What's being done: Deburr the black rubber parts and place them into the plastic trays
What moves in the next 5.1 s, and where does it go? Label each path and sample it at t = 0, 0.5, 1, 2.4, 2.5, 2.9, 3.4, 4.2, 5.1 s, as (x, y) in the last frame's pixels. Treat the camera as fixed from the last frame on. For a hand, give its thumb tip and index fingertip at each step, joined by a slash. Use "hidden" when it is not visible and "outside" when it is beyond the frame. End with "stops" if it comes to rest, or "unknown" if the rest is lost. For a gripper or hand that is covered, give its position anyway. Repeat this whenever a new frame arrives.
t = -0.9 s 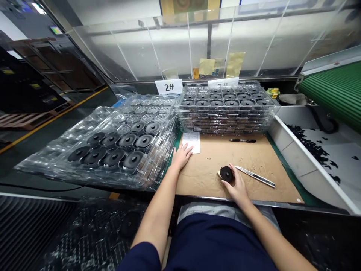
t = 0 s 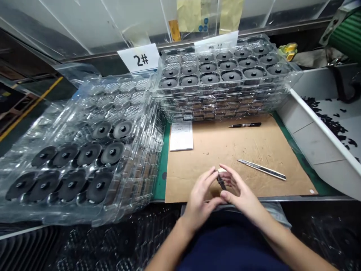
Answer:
black rubber disc: (221, 181) (200, 185) (206, 180) (222, 198) (221, 199) (220, 195) (211, 185) (218, 193) (222, 199)
small off-white wedge pad: (222, 171) (222, 175) (198, 181) (223, 168) (231, 167) (226, 179) (216, 202) (218, 183) (210, 179)
left hand: (221, 199)/(216, 173) (194, 192)/(193, 173) (207, 186)/(203, 168) (216, 206)/(222, 178) (213, 206)/(221, 177) (205, 200)/(218, 175) (218, 197)/(209, 169) (210, 198)/(217, 173) (211, 196)/(222, 182)
right hand: (219, 191)/(221, 167) (223, 178)/(221, 171) (217, 185)/(205, 174) (232, 173)/(222, 168) (234, 170)/(227, 164) (230, 191)/(222, 184) (222, 202)/(205, 194) (239, 191)/(222, 185) (236, 186)/(224, 177)

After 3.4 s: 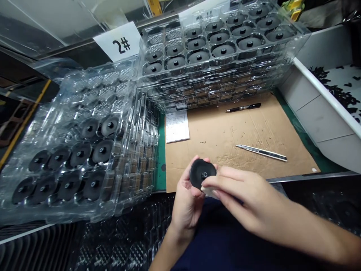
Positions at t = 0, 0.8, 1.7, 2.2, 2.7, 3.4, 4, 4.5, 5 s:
black rubber disc: (203, 175) (210, 182) (214, 188) (210, 180) (207, 173) (202, 172) (206, 172) (209, 184) (206, 181)
small off-white wedge pad: (208, 191) (209, 172) (200, 168) (205, 166) (190, 159) (192, 157) (216, 166) (222, 165) (226, 164)
left hand: (209, 187)/(202, 158) (199, 189)/(209, 161) (201, 186)/(215, 171) unknown
right hand: (213, 192)/(195, 185) (231, 178)/(213, 174) (228, 174)/(213, 166) (213, 170)/(200, 170) (211, 160)/(197, 160) (214, 164)/(203, 154) (223, 172)/(211, 167) (213, 167)/(198, 169) (230, 166)/(222, 162)

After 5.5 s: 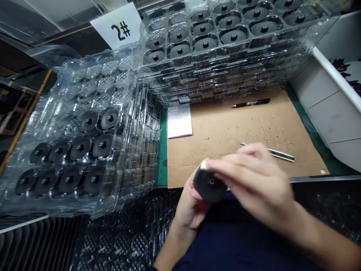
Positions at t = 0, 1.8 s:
right hand: (223, 169)/(211, 159) (208, 178)/(193, 175)

